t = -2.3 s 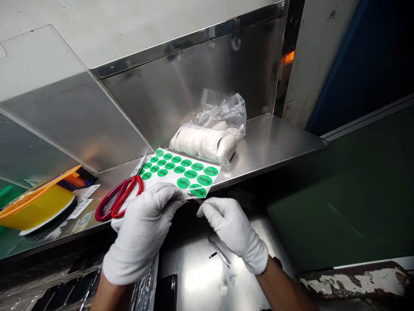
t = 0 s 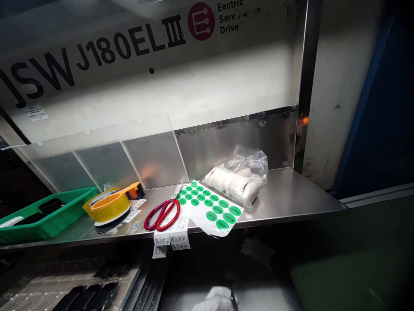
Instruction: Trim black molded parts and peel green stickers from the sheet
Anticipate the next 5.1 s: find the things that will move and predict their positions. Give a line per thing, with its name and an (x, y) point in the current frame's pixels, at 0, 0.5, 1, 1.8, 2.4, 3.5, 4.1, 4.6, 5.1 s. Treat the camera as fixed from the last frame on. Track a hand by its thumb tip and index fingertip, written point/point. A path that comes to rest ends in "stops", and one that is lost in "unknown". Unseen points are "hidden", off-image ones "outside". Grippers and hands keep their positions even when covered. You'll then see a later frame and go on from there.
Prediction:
thin knife blade: hidden (238, 231) (227, 227) (212, 230) hidden hidden (191, 265) (207, 286) outside

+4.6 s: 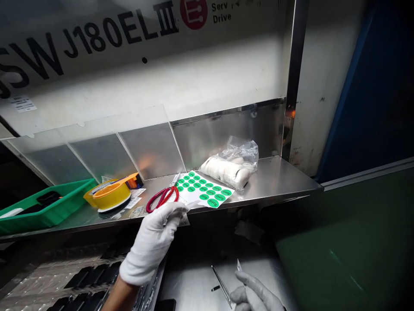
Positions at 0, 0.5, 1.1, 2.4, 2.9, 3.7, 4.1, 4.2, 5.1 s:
thin knife blade: (204, 252) (222, 268) (212, 213) (210, 211) (209, 212) (210, 213) (209, 213) (209, 213) (198, 187)
left hand: (182, 215)/(189, 209) (204, 210)/(204, 213) (204, 208)/(209, 208) (203, 209)/(205, 211) (202, 207)/(205, 211) (202, 208)/(206, 210) (202, 207)/(207, 208) (202, 208)/(206, 207) (201, 199)/(202, 193)

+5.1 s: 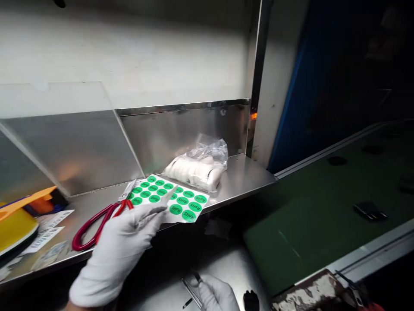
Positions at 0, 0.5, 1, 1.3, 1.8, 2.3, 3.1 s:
thin knife blade: (165, 200) (166, 216) hidden hidden hidden (170, 219) (167, 201)
sheet of green stickers: (168, 199) (167, 200) (161, 201) (169, 203) (166, 202) (165, 203) (161, 204)
left hand: (170, 215)/(171, 206) (160, 211)/(158, 209) (161, 211)/(158, 209) (158, 211)/(160, 209) (159, 212)/(153, 224) (159, 210)/(151, 225) (162, 225)/(168, 227)
right hand: (202, 272)/(193, 286) (174, 221)/(168, 224) (168, 218)/(155, 211) (185, 223)/(172, 218) (191, 228)/(177, 208) (188, 235)/(170, 218) (178, 207)/(175, 217)

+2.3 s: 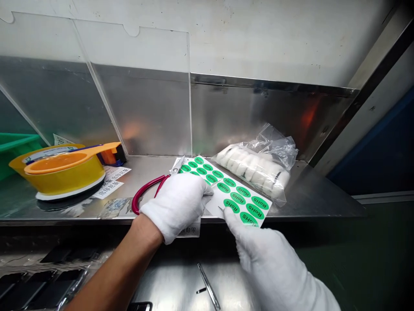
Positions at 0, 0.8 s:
thin knife blade: (222, 209) (238, 191)
left hand: (212, 194)/(203, 209) (219, 215)/(223, 219)
right hand: (244, 237)/(222, 208) (253, 204)/(246, 214)

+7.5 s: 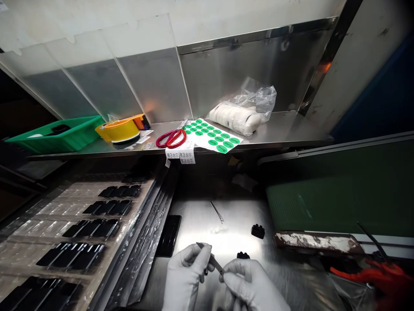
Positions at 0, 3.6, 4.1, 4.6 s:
thin knife blade: (212, 260) hidden hidden (204, 224)
slim silver utility knife: (217, 212) (217, 248) (211, 260) (213, 245)
left hand: (212, 246)/(211, 261) (196, 218)/(209, 224) (183, 228)/(207, 249) (197, 231)/(222, 256)

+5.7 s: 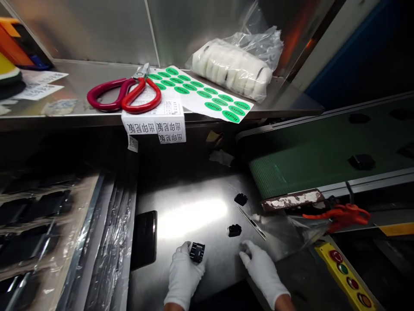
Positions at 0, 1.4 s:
right hand: (245, 252)/(242, 245) (229, 281)/(228, 255)

